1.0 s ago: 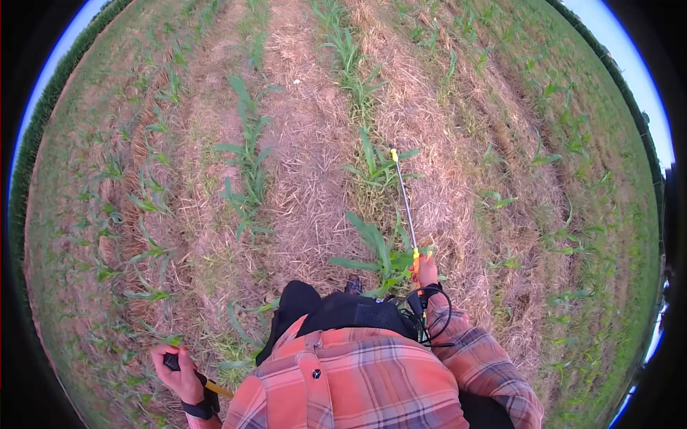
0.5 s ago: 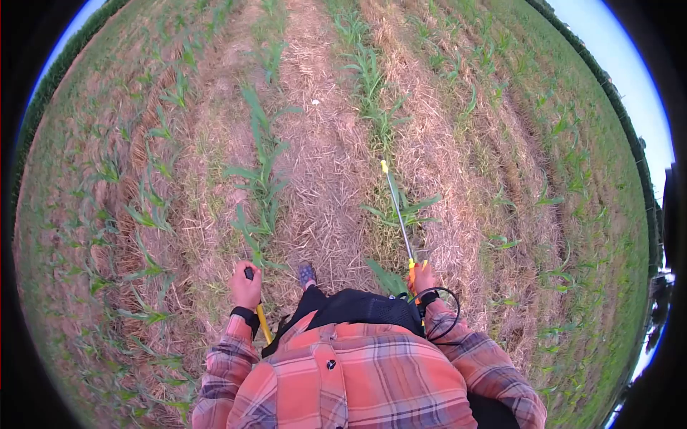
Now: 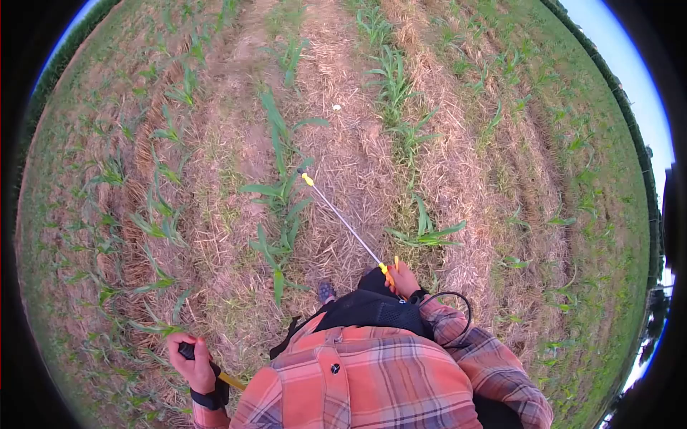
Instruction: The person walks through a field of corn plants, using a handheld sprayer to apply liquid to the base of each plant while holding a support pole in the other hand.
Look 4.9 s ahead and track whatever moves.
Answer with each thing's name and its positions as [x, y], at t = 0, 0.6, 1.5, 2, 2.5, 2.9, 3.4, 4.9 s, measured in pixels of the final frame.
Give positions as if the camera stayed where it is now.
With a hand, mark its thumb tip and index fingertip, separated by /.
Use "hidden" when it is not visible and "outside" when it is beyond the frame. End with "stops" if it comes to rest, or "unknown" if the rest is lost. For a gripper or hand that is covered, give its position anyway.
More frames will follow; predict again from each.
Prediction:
spray wand with yellow nozzle and orange handle: [349, 227] [415, 166] [390, 111] [318, 83] [367, 61] [406, 57] [395, 40] [352, 4]
yellow pole with black grip: [219, 372] [288, 230] [261, 133] [219, 82] [283, 51] [291, 30] [281, 12] outside
left hand: [199, 339]/[190, 341] [287, 190]/[282, 190] [264, 112]/[261, 110] [217, 71]/[212, 70] [286, 40]/[283, 38] [292, 23]/[290, 21] [284, 7]/[282, 6] outside
right hand: [390, 266]/[390, 270] [431, 201]/[428, 206] [406, 138]/[405, 145] [354, 100]/[356, 106] [385, 80]/[385, 85] [412, 73]/[411, 78] [399, 50]/[398, 54] [363, 10]/[362, 14]

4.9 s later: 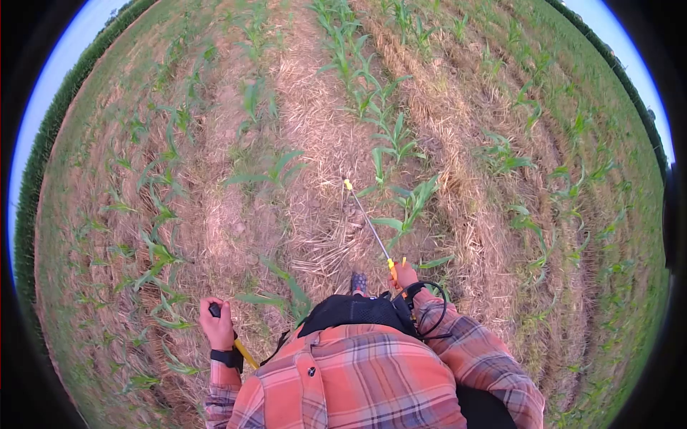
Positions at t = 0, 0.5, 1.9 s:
spray wand with yellow nozzle and orange handle: [371, 227] [412, 195] [318, 94]
yellow pole with black grip: [236, 342] [230, 279] [199, 104]
left hand: [225, 303]/[219, 304] [226, 243]/[221, 243] [201, 90]/[197, 90]
right hand: [396, 261]/[395, 268] [421, 228]/[415, 232] [334, 106]/[335, 113]

